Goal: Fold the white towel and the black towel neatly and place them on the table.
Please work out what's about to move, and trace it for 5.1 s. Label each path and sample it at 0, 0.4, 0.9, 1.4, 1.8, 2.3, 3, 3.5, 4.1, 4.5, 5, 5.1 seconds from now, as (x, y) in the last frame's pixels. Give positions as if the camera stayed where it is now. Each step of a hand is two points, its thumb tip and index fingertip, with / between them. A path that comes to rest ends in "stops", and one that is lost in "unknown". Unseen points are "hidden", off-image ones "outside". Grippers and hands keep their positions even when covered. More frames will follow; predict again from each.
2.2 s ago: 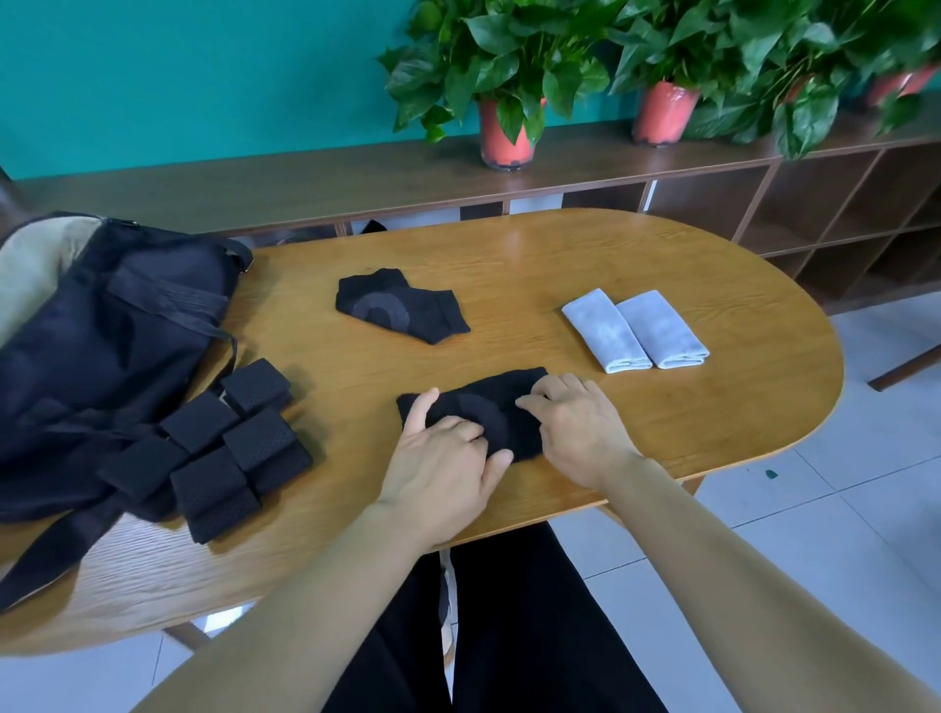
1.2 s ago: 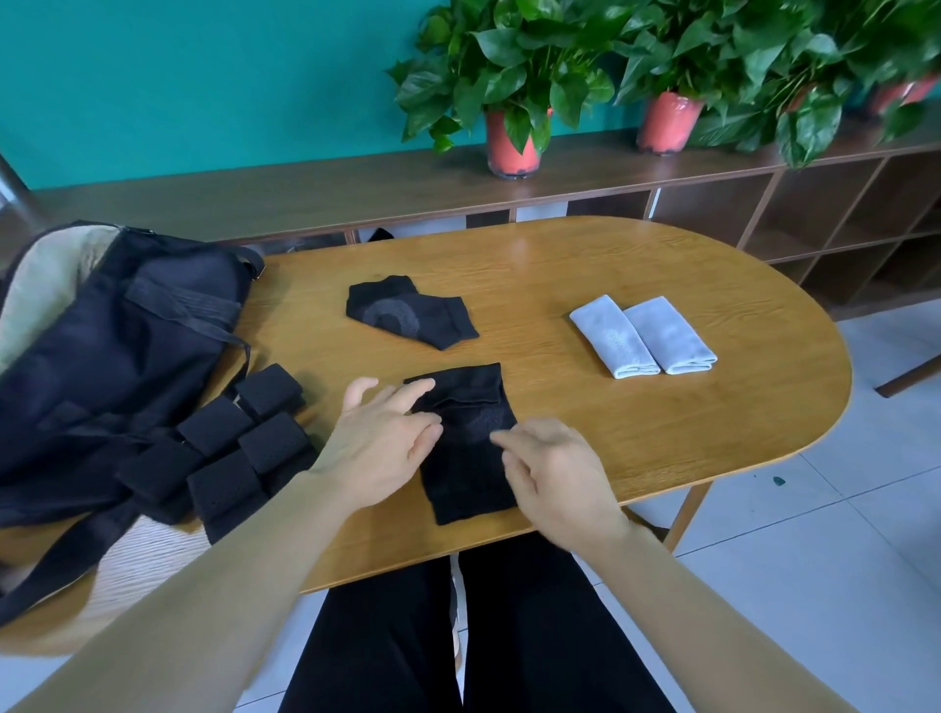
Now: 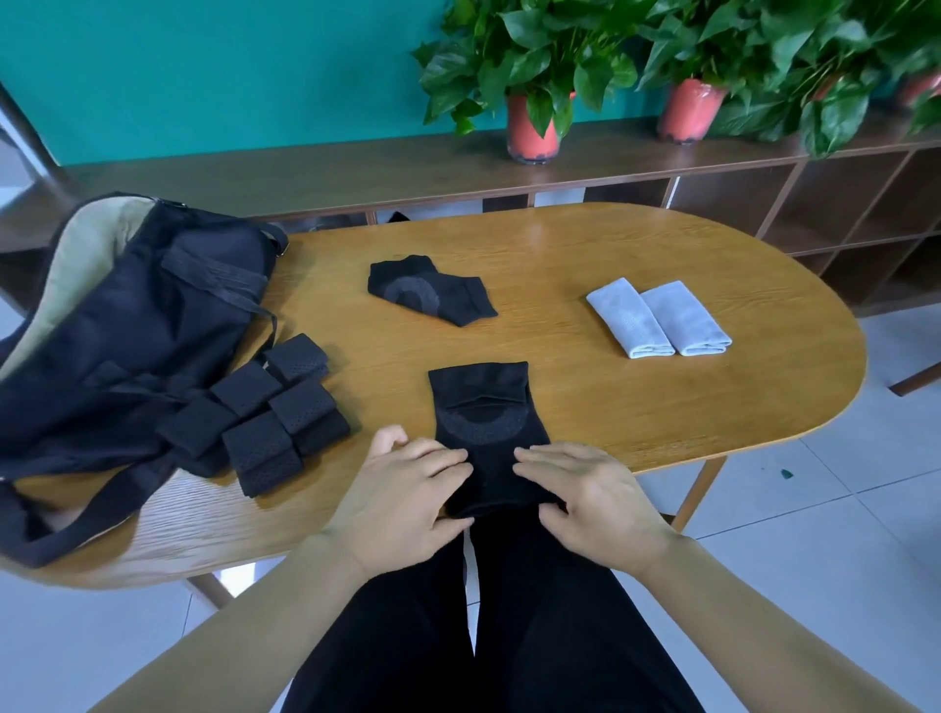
black fabric sleeve with grey ring: (487, 434) (484, 414) (485, 415) (482, 412) (486, 438) (490, 439) (488, 419) (493, 418) (491, 415) (525, 405) (594, 393) (599, 392)
left hand: (477, 518)/(467, 477) (461, 431)/(452, 410) (458, 450)/(455, 408) (499, 487)/(492, 424) (483, 532)/(493, 461) (472, 473)/(474, 463) (463, 387)/(444, 395) (441, 379)/(428, 389) (461, 415)/(477, 395) (491, 397)/(518, 377) (559, 372)/(601, 355) (563, 369)/(607, 355)
right hand: (545, 502)/(515, 467) (529, 426)/(529, 417) (530, 426)/(541, 398) (517, 471)/(508, 430) (552, 493)/(515, 457) (535, 467)/(518, 459) (525, 384)/(533, 401) (540, 385)/(560, 376) (519, 414)/(509, 412) (549, 398)/(550, 409) (611, 382)/(632, 377) (611, 383)/(637, 383)

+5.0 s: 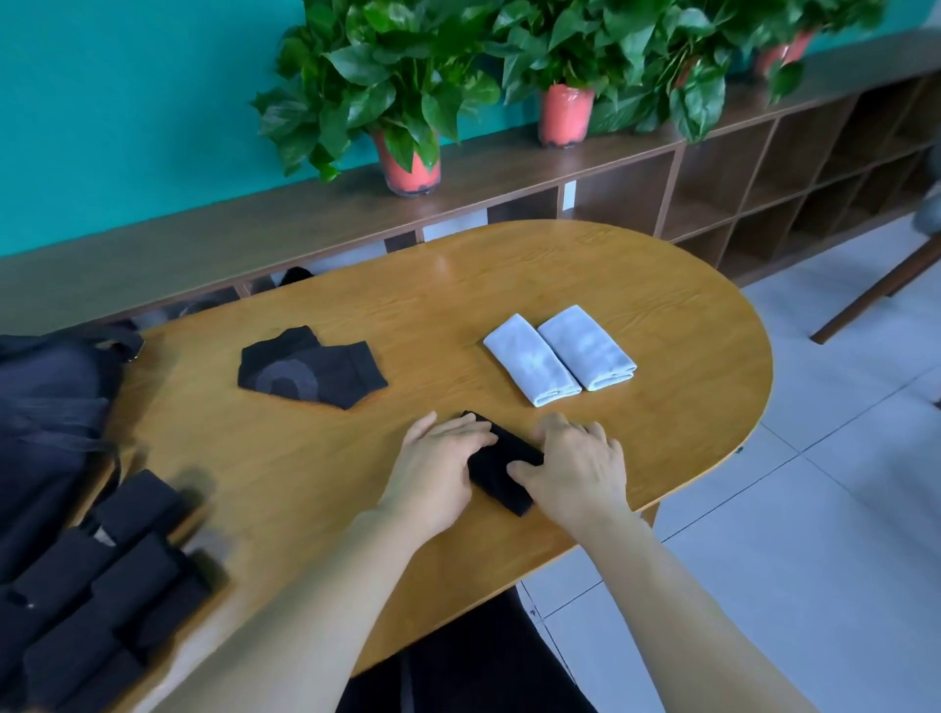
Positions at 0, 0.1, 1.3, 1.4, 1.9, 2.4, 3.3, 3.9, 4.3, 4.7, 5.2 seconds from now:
black fabric sleeve with grey ring: (500, 463) (505, 460) (483, 368) stops
black fabric sleeve with grey ring: (310, 370) (310, 370) (310, 370) (310, 370) (310, 370) (310, 371) (336, 440) (345, 472) (355, 490) (384, 494) (384, 489)
left hand: (455, 449)/(499, 417) (459, 444)/(506, 415) (479, 385)/(486, 353) (479, 379)/(488, 348) (311, 402)/(330, 360) (241, 423)/(260, 378) (339, 457)/(320, 414) (359, 531)/(339, 471) (323, 473)/(295, 419) (365, 480)/(315, 410) (356, 478)/(305, 406)
right hand: (513, 449)/(537, 436) (514, 450)/(544, 440) (515, 382)/(518, 394) (515, 379)/(517, 389) (378, 378)/(390, 384) (370, 361)/(375, 352) (373, 446)/(364, 409) (369, 515)/(382, 449) (356, 446)/(362, 399) (337, 437)/(352, 387) (342, 430)/(359, 385)

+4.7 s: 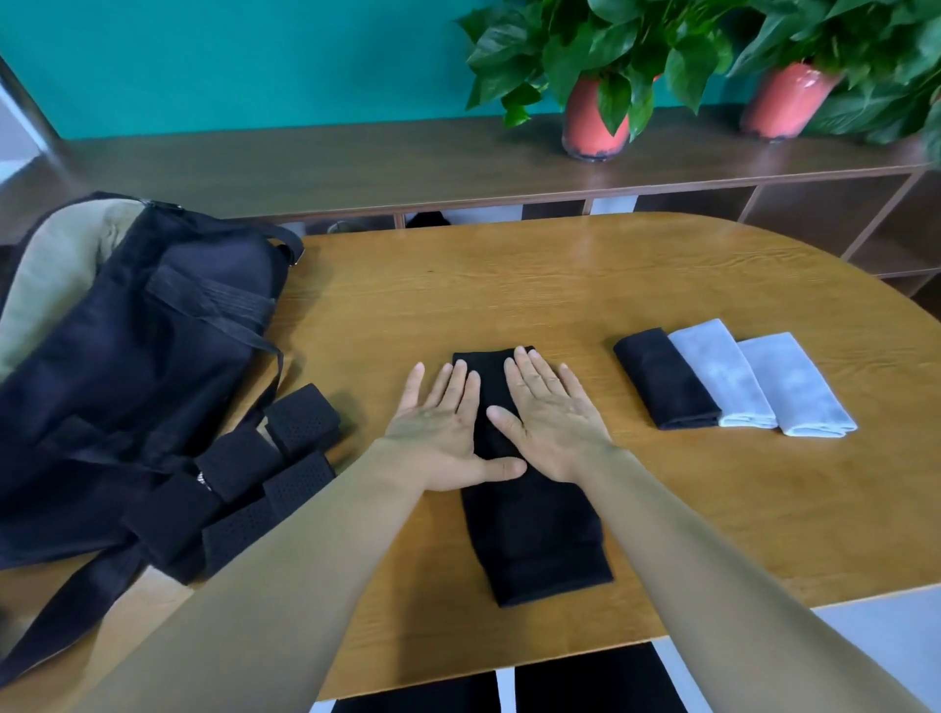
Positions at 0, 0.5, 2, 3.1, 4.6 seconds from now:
black fabric sleeve with grey ring: (525, 478) (530, 474) (523, 493) (524, 489) (545, 479)
left hand: (522, 462)/(472, 370) (520, 460)/(469, 365) (495, 527)/(469, 553) (503, 591)/(515, 538) (566, 528)/(530, 471)
right hand: (495, 406)/(513, 357) (508, 403)/(524, 358) (580, 524)/(576, 522) (578, 596)/(559, 539) (623, 537)/(605, 519)

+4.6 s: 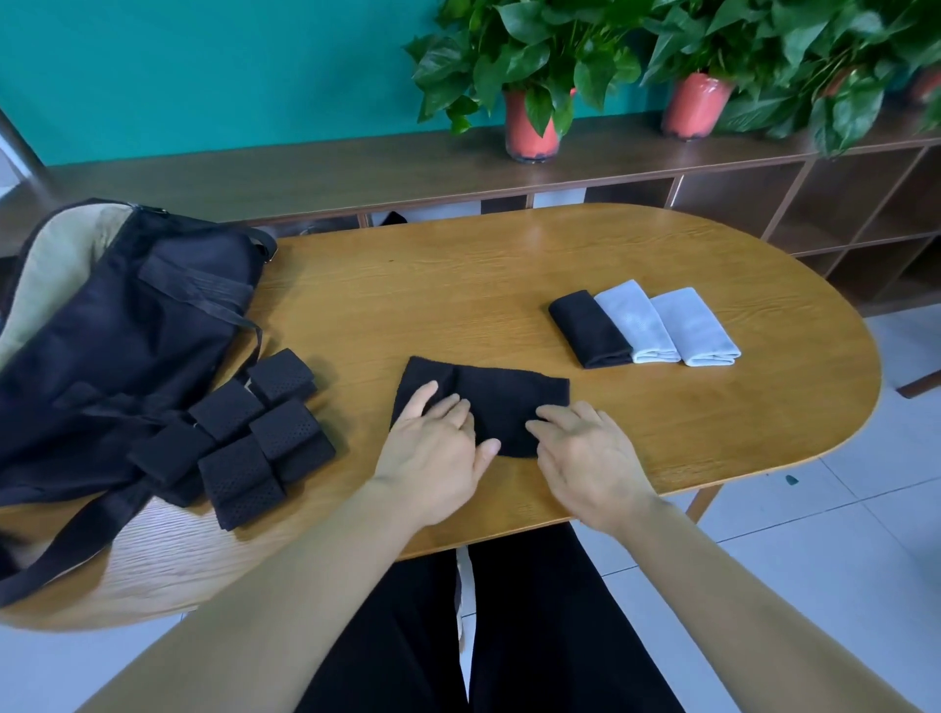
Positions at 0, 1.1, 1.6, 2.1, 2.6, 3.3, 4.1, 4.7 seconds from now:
black fabric sleeve with grey ring: (485, 406) (485, 405) (471, 440) (473, 434) (471, 424) (473, 425) (468, 450) (461, 468)
left hand: (499, 434)/(475, 403) (502, 460)/(494, 409) (476, 537)/(460, 472) (458, 474)/(447, 474) (442, 429)/(431, 428) (441, 455)/(441, 433) (475, 569)/(478, 481) (445, 500)/(441, 495)
right hand: (548, 443)/(538, 438) (535, 446)/(524, 422) (516, 546)/(504, 475) (533, 474)/(517, 455) (517, 423)/(522, 423) (545, 419)/(539, 424) (521, 533)/(490, 477) (514, 492)/(495, 473)

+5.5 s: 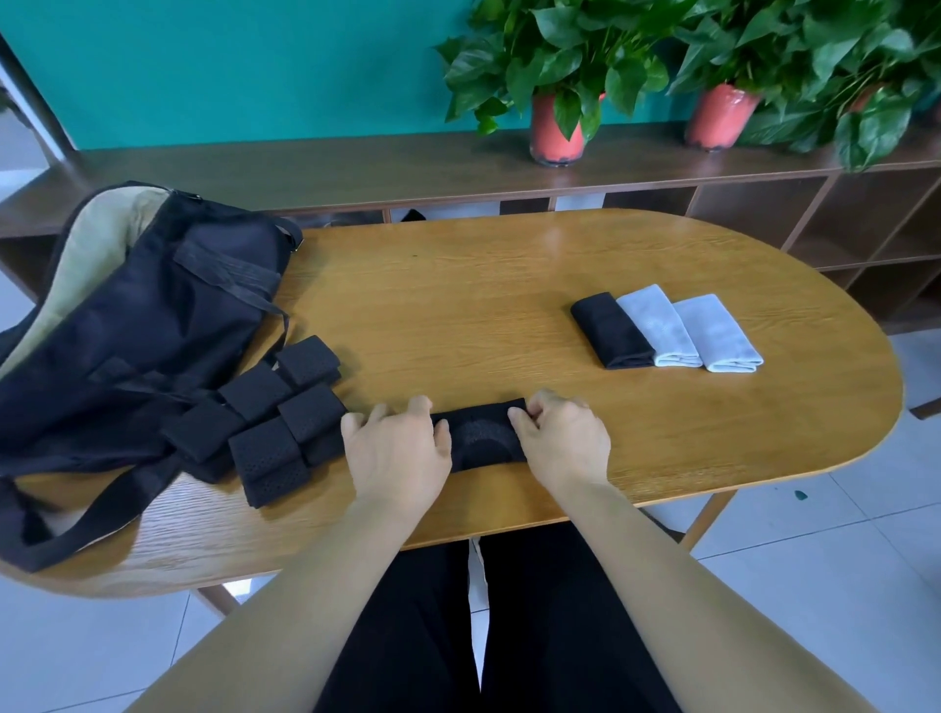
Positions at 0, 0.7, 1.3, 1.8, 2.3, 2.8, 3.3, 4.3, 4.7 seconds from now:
black fabric sleeve with grey ring: (612, 329) (612, 329) (612, 329) (612, 329) (603, 326) (593, 310) (601, 315) stops
black fabric sleeve with grey ring: (482, 435) (479, 436) (531, 389) (554, 340) (553, 321) (548, 308) (551, 315) stops
pile of folded black straps: (262, 419) (262, 419) (262, 419) (262, 419) (262, 419) (262, 419) (262, 419) (356, 424) (521, 424)
folded white towel: (659, 326) (659, 326) (659, 326) (659, 326) (650, 315) (643, 303) (643, 311) stops
left hand: (442, 411)/(428, 400) (487, 463)/(458, 405) (526, 400)/(520, 357) (542, 334)/(558, 304) (573, 350)/(581, 318) (552, 334)/(563, 297) (338, 335)/(336, 289) (373, 461)/(347, 380) (543, 461)/(522, 377)
right hand: (514, 403)/(528, 420) (503, 448)/(484, 404) (547, 399)/(549, 363) (567, 356)/(584, 334) (612, 344)/(649, 319) (590, 324)/(629, 298) (407, 345)/(447, 305) (354, 411)/(366, 374) (523, 409)/(536, 375)

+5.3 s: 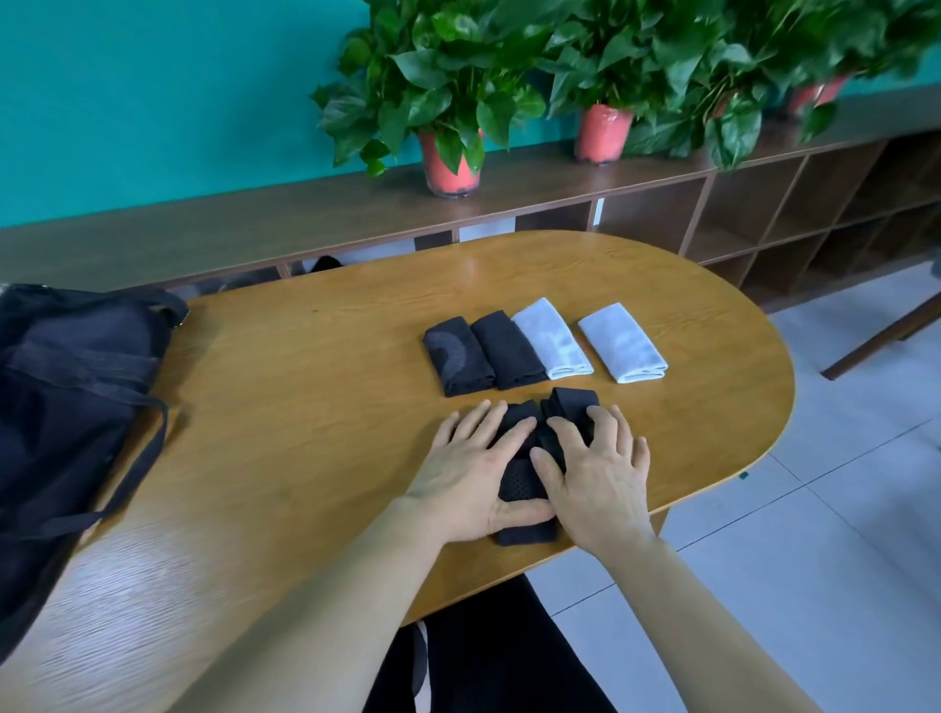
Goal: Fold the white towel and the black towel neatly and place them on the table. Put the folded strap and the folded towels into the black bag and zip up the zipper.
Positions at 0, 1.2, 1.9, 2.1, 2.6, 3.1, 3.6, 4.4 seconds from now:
pile of folded black straps: (532, 463) (552, 444) stops
black duffel bag: (66, 426) (66, 426) (95, 425) (155, 415) (242, 402) (279, 431) (317, 430) (319, 449)
left hand: (555, 503)/(532, 412) (8, 573)/(15, 491) outside/(6, 532) (84, 566)/(96, 495) (211, 528)/(219, 453) (167, 408)/(135, 341) (143, 407)/(141, 397) (152, 419)/(125, 321)
right hand: (541, 441)/(552, 418) (57, 555)/(68, 491) (154, 537)/(118, 520) (257, 501)/(217, 493) (364, 470)/(332, 462) (195, 384)/(260, 349) (341, 357)/(334, 322) (319, 347)/(257, 285)

